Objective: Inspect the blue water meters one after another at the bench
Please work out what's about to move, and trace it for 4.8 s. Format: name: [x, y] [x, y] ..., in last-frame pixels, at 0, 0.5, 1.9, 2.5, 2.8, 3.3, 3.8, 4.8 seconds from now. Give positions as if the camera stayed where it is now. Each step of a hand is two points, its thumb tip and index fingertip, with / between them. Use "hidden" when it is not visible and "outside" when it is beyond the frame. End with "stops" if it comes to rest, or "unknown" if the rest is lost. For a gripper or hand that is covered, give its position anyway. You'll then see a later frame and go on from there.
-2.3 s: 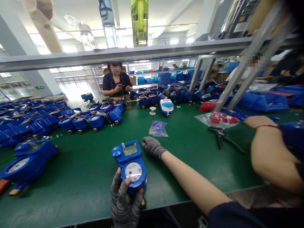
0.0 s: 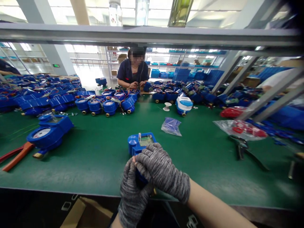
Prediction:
blue water meter: [141, 154] hidden [133, 155] stops
right hand: [136, 163]/[138, 163] [156, 142]/[152, 139] [159, 137]/[159, 137] [159, 139]/[158, 138] [160, 138]/[158, 138] [161, 138]/[159, 138] [154, 153]/[152, 155] [165, 153]/[162, 151]

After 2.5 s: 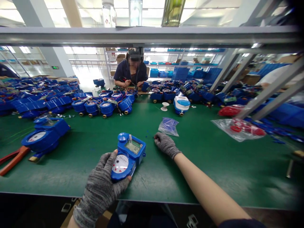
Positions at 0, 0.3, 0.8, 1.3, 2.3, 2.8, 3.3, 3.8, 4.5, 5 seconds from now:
blue water meter: [127, 157] [128, 157] [128, 157] [128, 157] [128, 157] [127, 155] [127, 152] stops
left hand: [126, 173]/[116, 151] [126, 174]/[116, 152] [127, 174]/[116, 153] [127, 175]/[115, 153] [127, 174]/[116, 153] [123, 169]/[116, 150] [116, 159]/[119, 146] [115, 143]/[116, 135] [117, 139]/[117, 132] [118, 138]/[119, 132]
right hand: [156, 140]/[155, 138] [157, 139]/[155, 138] [158, 139]/[156, 139] [149, 155]/[148, 156] [159, 155]/[157, 153] [150, 139]/[149, 135] [149, 138]/[149, 138] [151, 140]/[150, 139] [146, 147]/[145, 147] [146, 157]/[143, 157]

